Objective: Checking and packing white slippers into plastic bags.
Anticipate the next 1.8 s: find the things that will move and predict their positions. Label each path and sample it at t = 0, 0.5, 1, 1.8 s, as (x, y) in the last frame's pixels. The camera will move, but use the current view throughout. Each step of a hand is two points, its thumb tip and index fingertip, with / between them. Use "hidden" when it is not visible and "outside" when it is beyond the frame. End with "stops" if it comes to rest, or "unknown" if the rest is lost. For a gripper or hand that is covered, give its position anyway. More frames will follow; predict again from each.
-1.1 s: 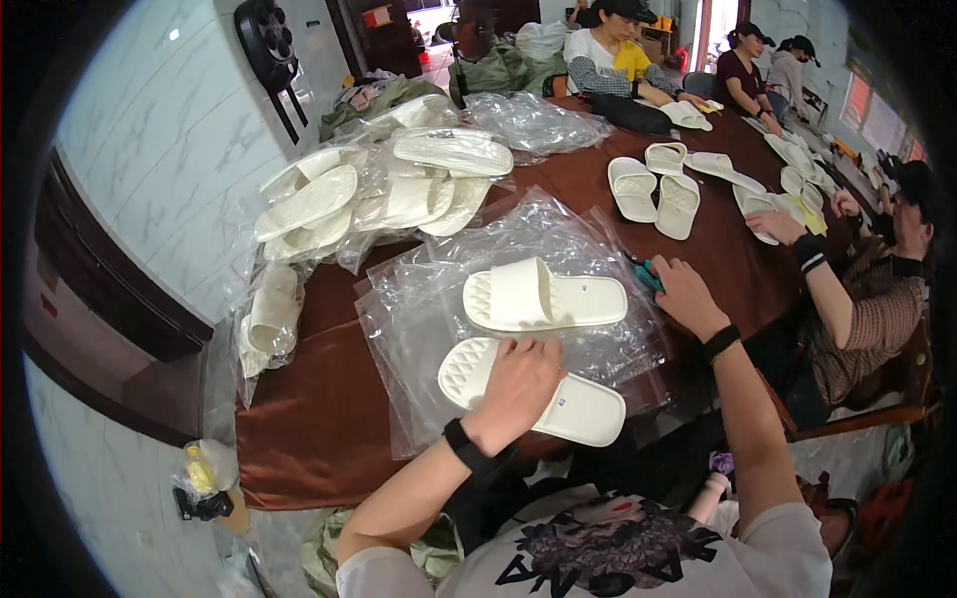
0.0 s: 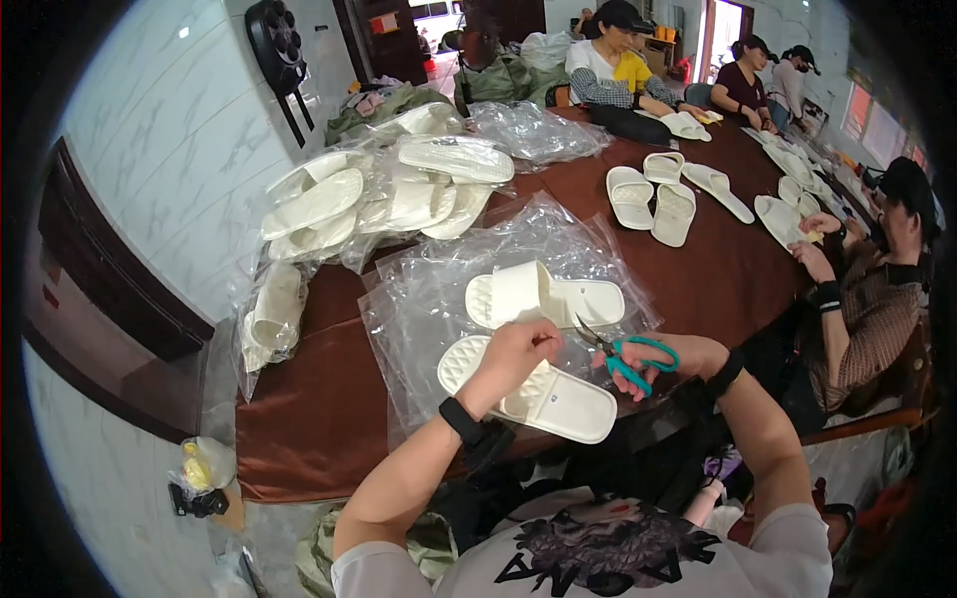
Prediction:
teal-handled scissors: (621, 354) (617, 349) (595, 343) (607, 308)
left hand: (559, 348)/(559, 345) (565, 367)/(559, 358) (531, 317)/(534, 329) (500, 306)/(512, 307)
right hand: (622, 348)/(601, 366) (617, 335)/(601, 365) (597, 375)/(600, 330) (610, 327)/(608, 289)

